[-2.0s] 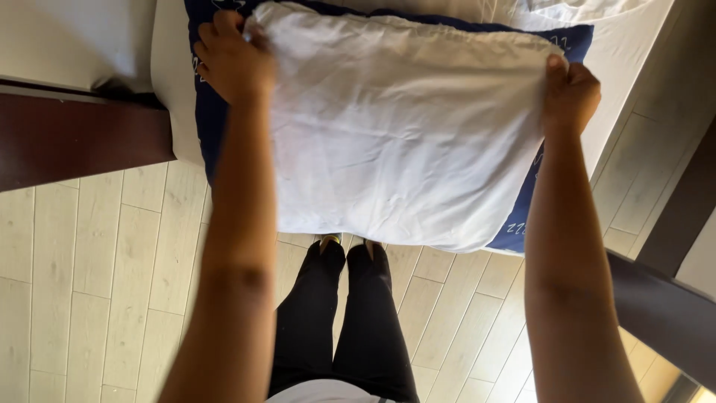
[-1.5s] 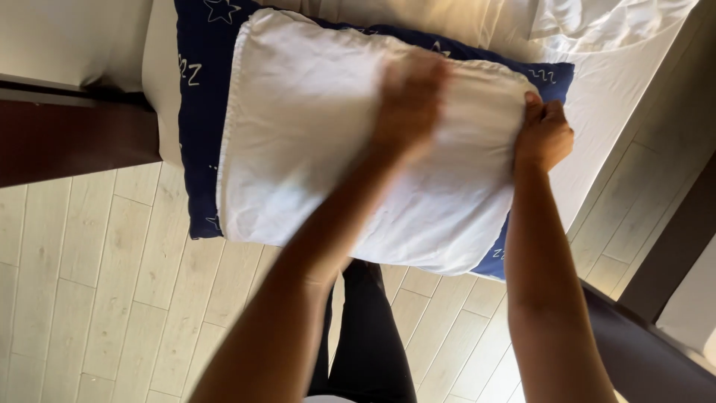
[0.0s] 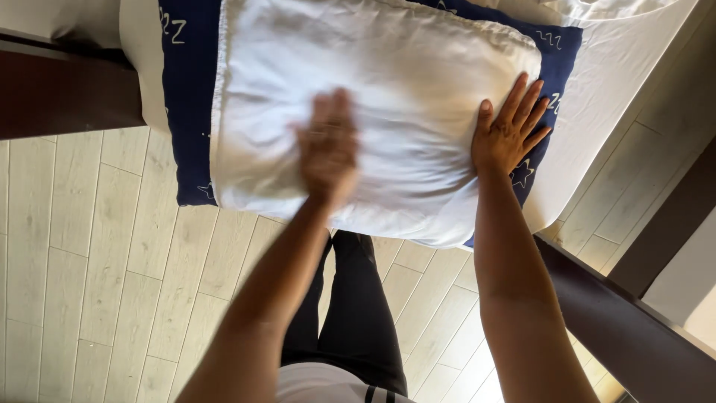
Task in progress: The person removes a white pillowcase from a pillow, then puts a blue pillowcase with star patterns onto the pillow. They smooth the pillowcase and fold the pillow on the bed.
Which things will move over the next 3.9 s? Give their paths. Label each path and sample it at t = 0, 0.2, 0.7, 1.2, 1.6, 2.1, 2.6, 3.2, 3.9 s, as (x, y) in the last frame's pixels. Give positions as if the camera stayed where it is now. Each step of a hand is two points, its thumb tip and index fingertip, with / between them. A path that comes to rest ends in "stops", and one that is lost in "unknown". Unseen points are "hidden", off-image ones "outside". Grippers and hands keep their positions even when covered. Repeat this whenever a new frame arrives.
white pillowcase: (369, 118) (369, 118) (369, 118) (369, 118) (369, 118) (386, 154) (401, 213) (390, 140) (393, 147)
left hand: (361, 134)/(356, 96) (234, 118)/(211, 88) (224, 118)/(202, 90) (484, 167)/(484, 124) (326, 51)/(317, 10) (263, 209)/(235, 187) (185, 212)/(199, 157) (498, 191)/(511, 150) (297, 87)/(280, 52)
right hand: (484, 100)/(524, 77) (485, 98)/(524, 76) (377, 116)/(397, 76) (489, 102)/(523, 83) (501, 100)/(535, 80) (448, 263)/(476, 254) (565, 298)/(580, 276) (532, 156)/(529, 172) (317, 126)/(327, 83)

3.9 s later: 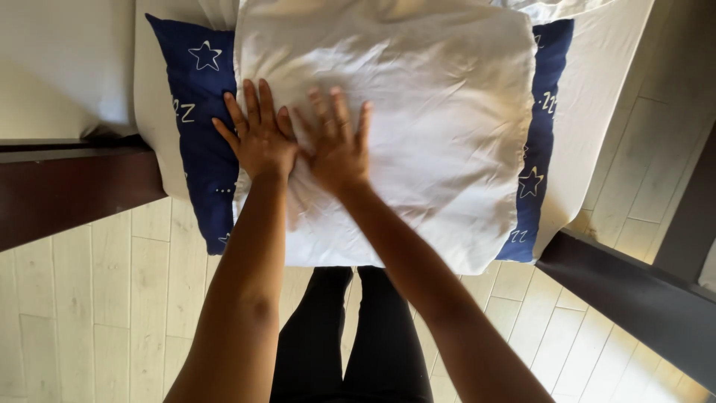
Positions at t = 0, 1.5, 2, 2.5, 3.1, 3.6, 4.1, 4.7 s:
white pillowcase: (383, 129) (383, 129) (383, 129) (383, 129) (383, 129) (398, 148) outside (389, 138)
left hand: (283, 105)/(262, 78) (319, 182)/(295, 150) (326, 178)/(304, 145) (326, 177)/(305, 142) (317, 110)/(293, 77) (226, 98)/(230, 70) outside (225, 207)/(231, 207)
right hand: (308, 137)/(309, 95) (357, 203)/(362, 174) (531, 256)/(542, 252) (505, 275)/(510, 270) (513, 138)/(548, 126) (601, 149)/(586, 129) unknown

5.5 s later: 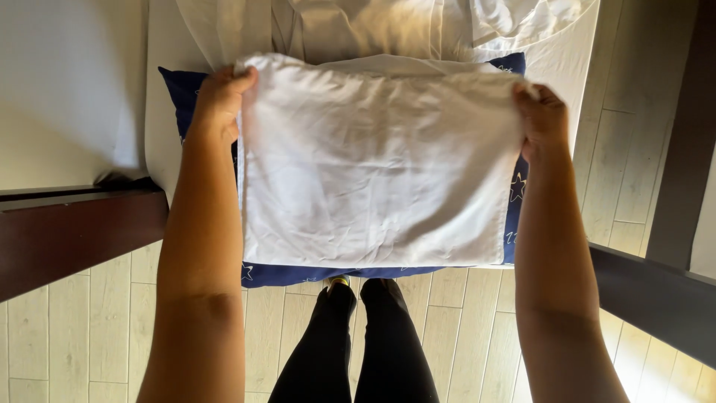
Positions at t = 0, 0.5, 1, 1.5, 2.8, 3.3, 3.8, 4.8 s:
white pillowcase: (378, 166) (371, 164) (371, 164) (371, 164) (371, 164) (381, 175) (375, 160) (374, 214)
left hand: (253, 72)/(250, 77) (412, 104)/(401, 66) (298, 119)/(282, 94) (283, 124)/(265, 103) (351, 153)/(339, 123) (267, 96)/(255, 94) (230, 127)/(227, 109) (410, 233)/(408, 196)
right hand: (517, 85)/(519, 90) (476, 106)/(487, 78) (469, 125)/(485, 102) (395, 111)/(403, 79) (394, 140)/(408, 108) (485, 113)/(505, 107) (543, 150)/(552, 122) (437, 215)/(445, 190)

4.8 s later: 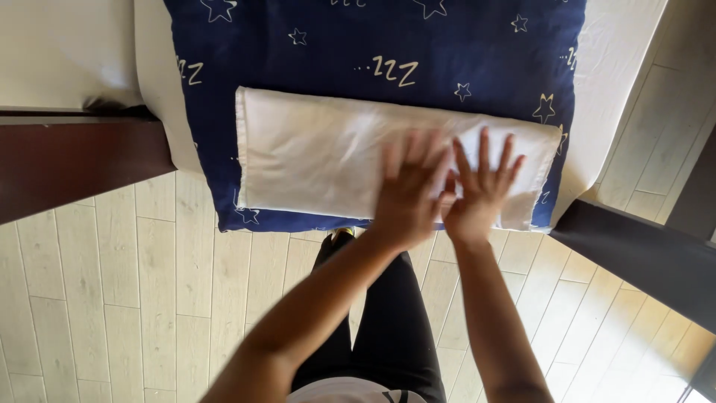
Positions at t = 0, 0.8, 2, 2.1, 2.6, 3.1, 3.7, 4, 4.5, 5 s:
white pillowcase: (392, 159) (385, 164) (376, 113) (376, 113) (376, 113) (376, 113) (376, 113) (374, 113) (374, 92) (438, 111)
left hand: (430, 183)/(434, 141) (242, 122)/(227, 109) (288, 88)/(264, 54) (285, 87)/(259, 55) (280, 83)/(256, 51) (496, 149)/(496, 109) (268, 77)/(241, 47) (254, 84)/(220, 79) (316, 102)/(313, 79) (497, 139)/(475, 83)
right hand: (463, 167)/(478, 138) (530, 164)/(548, 155) (450, 109)/(465, 76) (406, 107)/(426, 74) (431, 107)/(459, 74) (481, 114)/(515, 90) (483, 112)/(517, 90) (484, 120)/(541, 105) (348, 135)/(350, 96) (359, 196)/(369, 174)

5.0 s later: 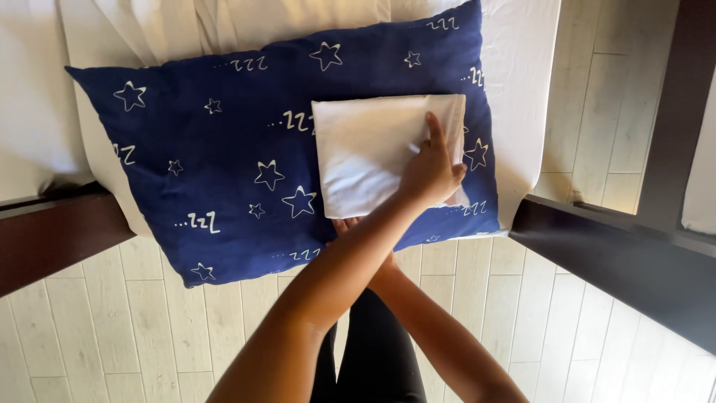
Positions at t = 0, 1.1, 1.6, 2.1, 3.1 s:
white pillowcase: (388, 154) (388, 158) (368, 146) (375, 153) (447, 103)
left hand: (454, 164)/(421, 117) (358, 164)/(355, 142) (463, 195)/(445, 160) (328, 129)/(310, 98) (427, 175)/(409, 149)
right hand: (337, 242)/(343, 219) (433, 161)/(451, 131) (461, 176)/(442, 148) (441, 163)/(411, 153) (458, 143)/(459, 133)

